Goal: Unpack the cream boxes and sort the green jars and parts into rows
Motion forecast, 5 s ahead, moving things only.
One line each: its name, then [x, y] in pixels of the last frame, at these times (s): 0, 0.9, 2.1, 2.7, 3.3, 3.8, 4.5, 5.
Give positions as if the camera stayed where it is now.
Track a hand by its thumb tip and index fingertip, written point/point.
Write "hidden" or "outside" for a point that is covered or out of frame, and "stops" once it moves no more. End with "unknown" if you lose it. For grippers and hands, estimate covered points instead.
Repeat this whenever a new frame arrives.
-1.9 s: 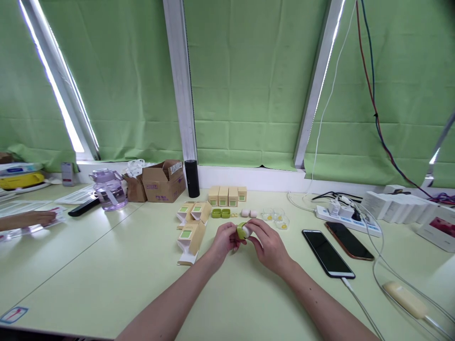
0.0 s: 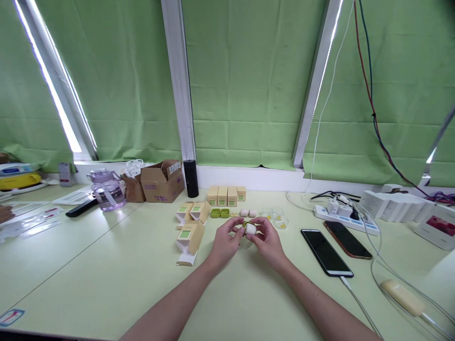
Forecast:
green square jar: [247, 228] [244, 228] [244, 228] [243, 225] [238, 219] stops
white inner pot: [251, 229] [249, 230] [250, 227] [262, 219] [261, 217] [260, 218] [253, 217] [253, 218]
left hand: [246, 229]/[245, 221] [247, 232]/[247, 224] [248, 236]/[247, 221] [245, 230]/[241, 217] [241, 226]/[235, 214] stops
right hand: [247, 234]/[252, 224] [250, 235]/[244, 225] [251, 231]/[248, 224] [267, 215]/[261, 219] [265, 219]/[263, 213] [258, 222]/[262, 211] [260, 221]/[252, 217] [260, 221]/[252, 217]

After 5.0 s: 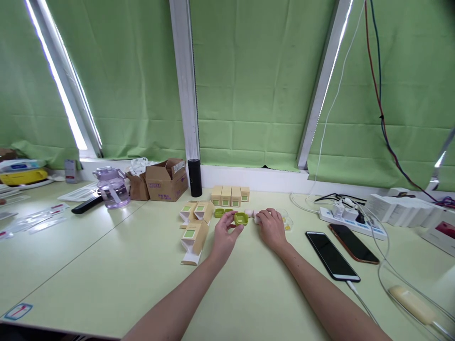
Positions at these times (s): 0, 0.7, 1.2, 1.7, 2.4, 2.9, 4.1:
green square jar: [241, 219] [242, 220] [244, 222] [248, 221] [253, 226] [255, 227] [253, 230]
left hand: [245, 225]/[237, 214] [247, 229]/[239, 216] [248, 229]/[239, 217] [252, 228]/[243, 222] [248, 225]/[245, 219] [248, 230]/[249, 222] [245, 229]/[247, 230]
right hand: [264, 222]/[256, 218] [266, 223]/[259, 217] [265, 224]/[258, 217] [252, 232]/[254, 219] [255, 234]/[256, 220] stops

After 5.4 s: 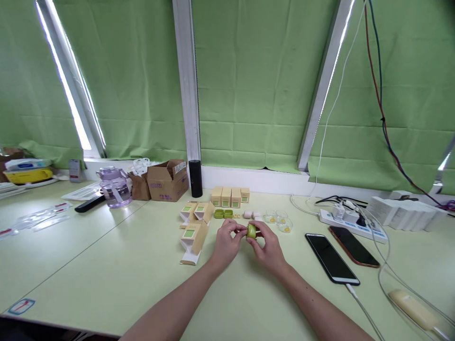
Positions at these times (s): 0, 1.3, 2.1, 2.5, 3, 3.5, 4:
left hand: [244, 231]/[246, 231] [249, 235]/[248, 220] [249, 237]/[252, 224] [248, 238]/[253, 225] [249, 238]/[254, 226] [249, 237]/[253, 224] [248, 235]/[251, 222]
right hand: [250, 237]/[248, 224] [256, 234]/[251, 223] [258, 233]/[249, 230] [259, 233]/[249, 232] [259, 232]/[252, 234] stops

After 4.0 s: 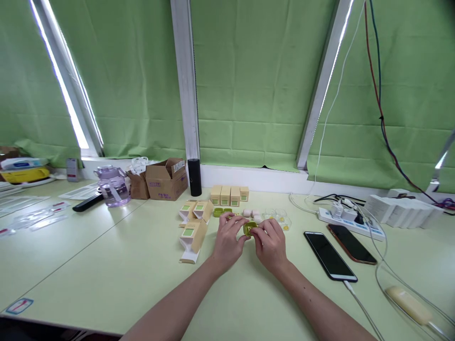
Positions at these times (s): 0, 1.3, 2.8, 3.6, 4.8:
green square jar: [250, 228] [225, 209] [226, 213] [228, 219] [228, 219]
left hand: [246, 234]/[249, 221] [227, 213]/[220, 204] [223, 209]/[225, 216] [223, 224]/[226, 228] [222, 210]/[226, 205]
right hand: [257, 231]/[251, 234] [243, 221]/[240, 224] [243, 238]/[239, 237] [238, 235]/[236, 231] [243, 242]/[239, 240]

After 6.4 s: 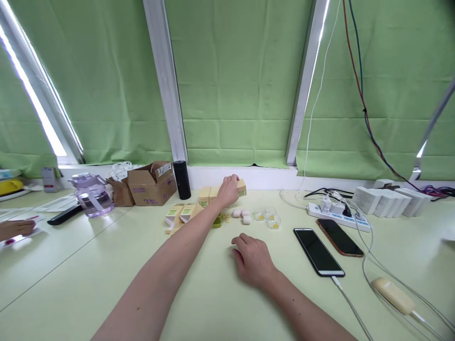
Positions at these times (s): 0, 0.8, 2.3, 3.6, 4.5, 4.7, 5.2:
cream box with green label: [240, 188] [231, 241] [233, 241] [231, 234] stops
left hand: [237, 191]/[239, 182] [221, 244]/[226, 225] [228, 252]/[225, 229] [228, 244]/[231, 236] [226, 246]/[231, 234] [226, 246]/[233, 233] [225, 247]/[230, 224]
right hand: [238, 252]/[234, 248] [250, 247]/[246, 236] [249, 235]/[248, 231] [239, 245]/[240, 230] [251, 235]/[246, 224] [258, 234]/[246, 223] [253, 238]/[239, 227]

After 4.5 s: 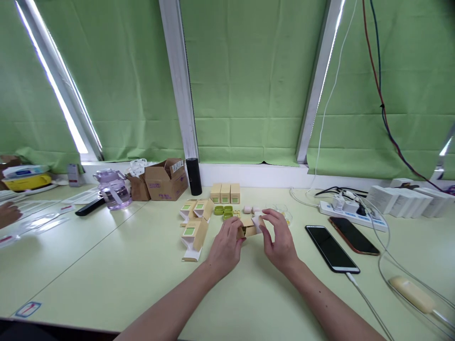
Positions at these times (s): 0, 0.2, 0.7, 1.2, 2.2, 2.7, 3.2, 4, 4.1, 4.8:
cream box with green label: [248, 226] [249, 227] [248, 227] [245, 226] [245, 228] [243, 222] [233, 212] [232, 218] [231, 218] [242, 231]
green square jar with clear cover: hidden hidden [244, 229] [243, 227] [250, 229] [259, 226] [261, 227] [255, 236] stops
left hand: [240, 238]/[245, 226] [240, 238]/[246, 226] [238, 239]/[244, 217] [237, 237]/[240, 216] [239, 239]/[246, 218] [234, 233]/[238, 212] [232, 222]/[222, 203] [225, 216]/[229, 212] [227, 217]/[230, 213] [235, 222]/[238, 214]
right hand: [265, 228]/[261, 217] [272, 227]/[260, 216] [267, 231]/[253, 220] [260, 235]/[250, 227] [255, 227]/[257, 232] [266, 218]/[266, 223] [265, 219]/[266, 224] [257, 227]/[256, 230] [257, 227]/[256, 228] [249, 231]/[248, 227]

